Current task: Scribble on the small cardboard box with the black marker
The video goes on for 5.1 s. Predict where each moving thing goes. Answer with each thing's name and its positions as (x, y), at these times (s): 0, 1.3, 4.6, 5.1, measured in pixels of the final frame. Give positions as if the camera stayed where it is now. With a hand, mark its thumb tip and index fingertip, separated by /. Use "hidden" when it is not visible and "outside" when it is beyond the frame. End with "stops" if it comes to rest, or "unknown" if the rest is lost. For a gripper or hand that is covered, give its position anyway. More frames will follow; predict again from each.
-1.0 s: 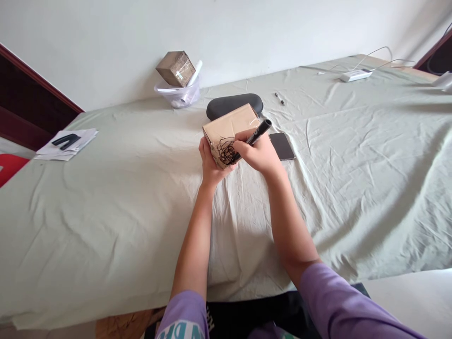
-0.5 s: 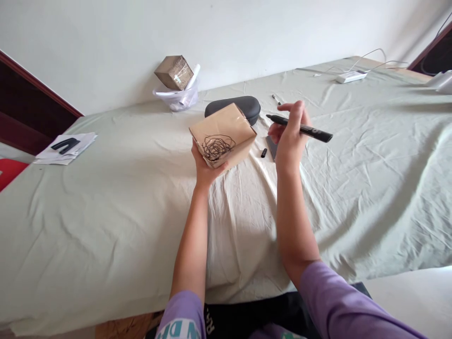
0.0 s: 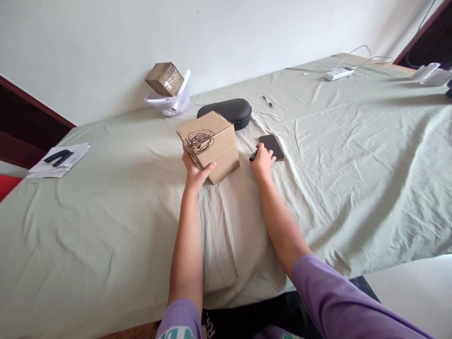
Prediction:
small cardboard box with scribbles: (210, 146) (208, 140) (229, 131) (228, 130)
black marker: (255, 153) (242, 146) (244, 156) (244, 156)
smartphone: (273, 147) (273, 147) (203, 138) (199, 141)
left hand: (216, 163)/(186, 144) (219, 157)/(216, 162) (219, 156)/(201, 134) (218, 166)/(214, 167)
right hand: (255, 160)/(255, 149) (223, 142)/(215, 147) (205, 157)/(183, 144) (205, 151)/(180, 145)

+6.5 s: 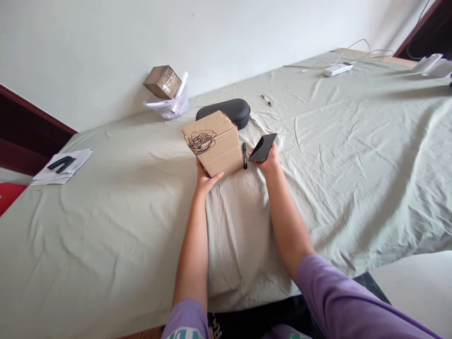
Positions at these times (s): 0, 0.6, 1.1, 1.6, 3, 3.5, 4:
small cardboard box with scribbles: (214, 144) (214, 145) (214, 144) (214, 144) hidden (185, 160) (190, 149)
smartphone: (263, 148) (278, 145) (278, 150) (274, 146) (271, 142) stops
right hand: (274, 142)/(260, 144) (283, 148)/(275, 141) (262, 155)/(259, 144) (263, 151)/(263, 151) unknown

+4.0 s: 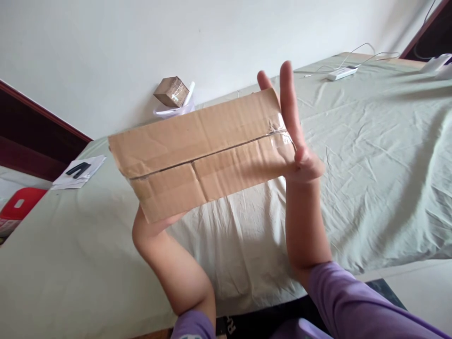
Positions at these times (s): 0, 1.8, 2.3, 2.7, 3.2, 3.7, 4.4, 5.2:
small cardboard box with scribbles: (203, 155) (212, 159) (120, 132) (193, 127) (207, 180) (240, 155) (241, 151) (233, 151)
right hand: (301, 159)/(279, 56) (230, 186)/(241, 88) (233, 197)/(240, 89) unknown

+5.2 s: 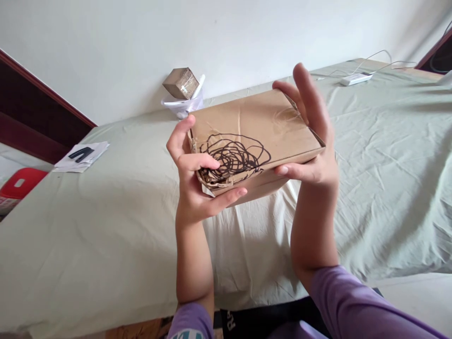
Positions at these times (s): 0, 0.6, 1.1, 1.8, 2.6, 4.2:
small cardboard box with scribbles: (254, 143) (237, 152) (229, 157) (231, 153) (234, 153) (242, 156)
smartphone: (292, 147) (292, 147) (292, 147) (286, 146) (279, 139) (303, 96)
left hand: (248, 195)/(218, 170) (235, 176)/(208, 150) (227, 163)/(209, 151) (226, 173)/(209, 156) (232, 173)/(218, 156) (226, 171)/(223, 153)
right hand: (276, 189)/(286, 68) (260, 155)/(260, 86) (269, 135)/(277, 131) (267, 158)/(292, 145) (275, 142)/(279, 145) (317, 87)/(275, 100)

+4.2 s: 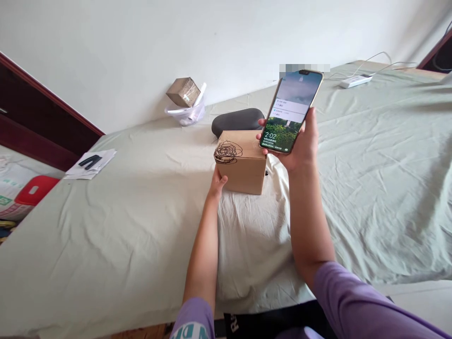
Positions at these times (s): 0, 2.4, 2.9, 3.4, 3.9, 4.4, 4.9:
small cardboard box with scribbles: (242, 161) hidden hidden (221, 152) stops
black marker: (262, 163) (262, 163) (262, 163) (262, 163) (262, 163) (262, 163) (264, 152)
smartphone: (290, 110) (214, 177) (209, 178) (279, 126) (293, 141) (282, 152) (283, 154)
right hand: (308, 98)/(269, 110) (239, 187)/(205, 182) (230, 196)/(201, 183) (297, 106)/(263, 120) (291, 137)/(284, 140) (283, 160)/(285, 152) (265, 159)/(264, 157)

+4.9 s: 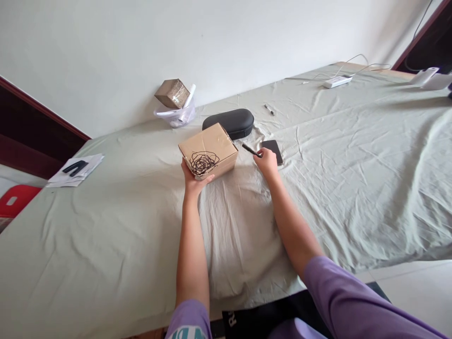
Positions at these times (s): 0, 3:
black marker: (251, 151) (230, 166)
right hand: (255, 157)/(255, 156) (216, 166)/(218, 168)

